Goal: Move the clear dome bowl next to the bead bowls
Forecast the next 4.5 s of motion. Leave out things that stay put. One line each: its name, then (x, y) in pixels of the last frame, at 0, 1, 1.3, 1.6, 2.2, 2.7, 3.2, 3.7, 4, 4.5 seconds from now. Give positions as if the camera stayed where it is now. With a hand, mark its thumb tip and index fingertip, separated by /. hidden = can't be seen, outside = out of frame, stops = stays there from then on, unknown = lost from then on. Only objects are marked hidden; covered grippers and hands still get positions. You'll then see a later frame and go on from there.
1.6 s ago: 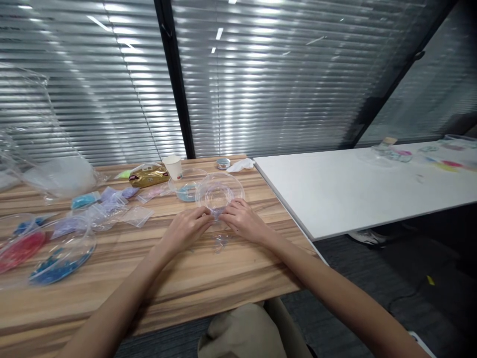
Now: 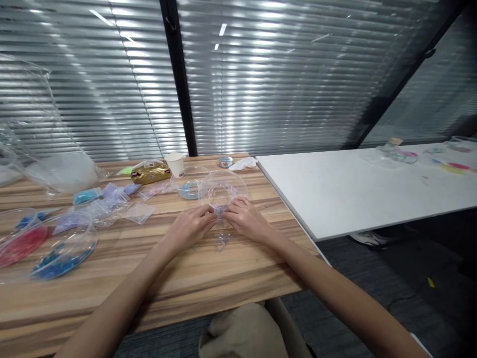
left hand: (215, 220)/(216, 219) (215, 221)/(215, 221) (216, 222)/(217, 221) (216, 225)/(217, 223) (217, 226)/(219, 222) (217, 226)/(219, 223) (214, 222)/(218, 221) (207, 206)/(208, 208) (195, 196)/(197, 200) (176, 185)/(180, 189)
right hand: (227, 218)/(223, 219) (228, 219)/(222, 219) (228, 220)/(222, 219) (229, 220)/(222, 221) (228, 220)/(222, 220) (229, 220)/(223, 221) (228, 220)/(220, 219) (228, 220)/(220, 220) (230, 219)/(221, 217) (235, 212)/(222, 213)

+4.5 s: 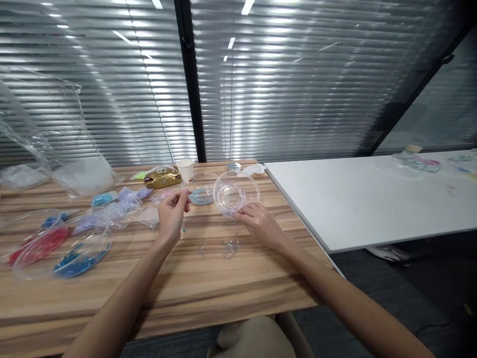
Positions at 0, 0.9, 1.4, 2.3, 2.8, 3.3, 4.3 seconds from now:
clear plastic dome bowl: (236, 196) (217, 207) (209, 201) (181, 177) (89, 271) (113, 279) (124, 255)
left hand: (188, 190)/(191, 194) (199, 195)/(205, 188) (185, 192)/(201, 191) (158, 180)/(163, 167) (51, 276)/(92, 268) (83, 275)/(101, 272) (69, 277)/(74, 258)
right hand: (244, 218)/(231, 218) (233, 229)/(227, 229) (243, 218)/(227, 210) (253, 211)/(239, 200) (244, 217)/(233, 217) (243, 215)/(233, 215) (239, 218)/(232, 217)

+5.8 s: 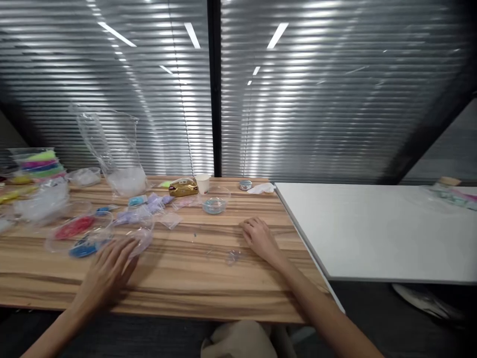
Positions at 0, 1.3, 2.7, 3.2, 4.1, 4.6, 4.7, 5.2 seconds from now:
clear plastic dome bowl: (128, 236) (137, 231) stops
left hand: (137, 260)/(143, 241) (219, 222)/(220, 222) (212, 236)/(208, 238) (217, 187)/(217, 189) (234, 248)/(236, 251) (234, 250)/(237, 251) (235, 254)/(239, 254) (234, 255)/(241, 253)
right hand: (244, 231)/(240, 229) (240, 232)/(239, 223) (241, 230)/(239, 231) (244, 229)/(242, 233) (240, 241)/(238, 240) stops

